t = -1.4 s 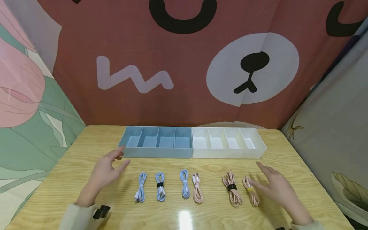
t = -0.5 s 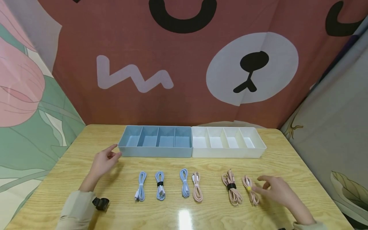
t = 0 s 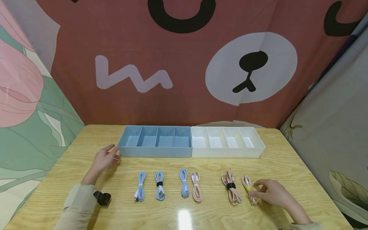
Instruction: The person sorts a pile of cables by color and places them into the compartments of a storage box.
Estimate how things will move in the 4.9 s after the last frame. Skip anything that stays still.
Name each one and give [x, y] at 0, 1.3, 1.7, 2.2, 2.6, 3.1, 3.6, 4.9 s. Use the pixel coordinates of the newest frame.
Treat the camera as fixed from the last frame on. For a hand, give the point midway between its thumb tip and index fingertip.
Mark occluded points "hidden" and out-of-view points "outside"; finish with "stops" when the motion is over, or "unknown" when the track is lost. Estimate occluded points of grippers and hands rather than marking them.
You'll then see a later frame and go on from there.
pink cable with yellow tie: [249, 190] [249, 188] [247, 178] [240, 168] [235, 158] [230, 149] [225, 139] [197, 141]
right hand: [253, 190] [252, 192] [251, 182] [243, 170] [239, 161] [234, 152] [229, 142] [211, 136]

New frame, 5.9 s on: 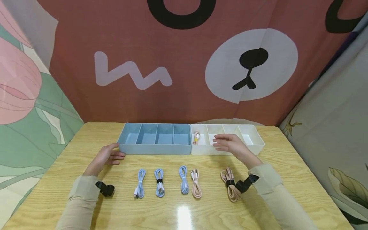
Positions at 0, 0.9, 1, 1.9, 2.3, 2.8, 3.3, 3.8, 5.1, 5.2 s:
right hand: [217, 138] [224, 146] [225, 147] [234, 156] [235, 160] [235, 164] [236, 168] [232, 173] stops

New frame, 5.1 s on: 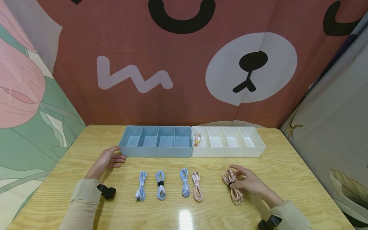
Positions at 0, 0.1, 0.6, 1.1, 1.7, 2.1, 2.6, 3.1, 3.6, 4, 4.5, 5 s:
pink cable with black strap: [233, 185] [233, 185] [232, 181] [232, 177] [231, 171] [233, 162] [232, 155] [230, 149] [228, 143] [226, 139] [223, 136] [220, 134]
right hand: [231, 175] [231, 175] [232, 171] [232, 167] [232, 161] [234, 152] [234, 146] [232, 139] [230, 134] [229, 130] [225, 127] [223, 127]

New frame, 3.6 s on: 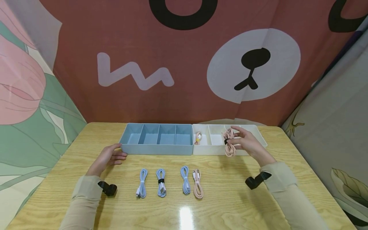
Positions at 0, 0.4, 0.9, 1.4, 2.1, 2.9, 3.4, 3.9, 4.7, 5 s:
pink cable with black strap: [229, 142] [227, 137] [223, 134] [221, 133] [216, 138] stops
right hand: [231, 133] [230, 129] [226, 125] [224, 125] [225, 129] [228, 132] [227, 133] [226, 137] [223, 143] [222, 146]

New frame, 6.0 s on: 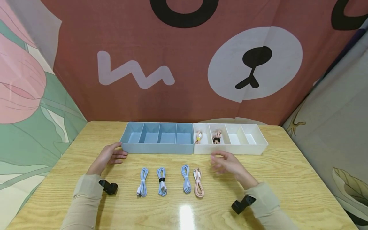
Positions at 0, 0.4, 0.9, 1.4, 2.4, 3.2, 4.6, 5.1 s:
pink cable with white plugs: [198, 183] [198, 183] [198, 183] [198, 183] [199, 182] [200, 181] [207, 176] [214, 169]
right hand: [213, 156] [209, 161] [205, 167] [202, 171] [196, 173] [199, 173] [207, 166] [214, 160]

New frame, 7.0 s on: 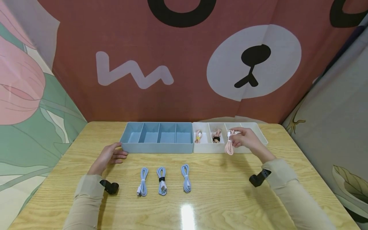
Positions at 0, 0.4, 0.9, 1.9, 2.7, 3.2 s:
pink cable with white plugs: [229, 142] [233, 139] [236, 134] [238, 134] [232, 135] [232, 135]
right hand: [231, 134] [236, 131] [240, 126] [244, 126] [245, 127] [242, 129]

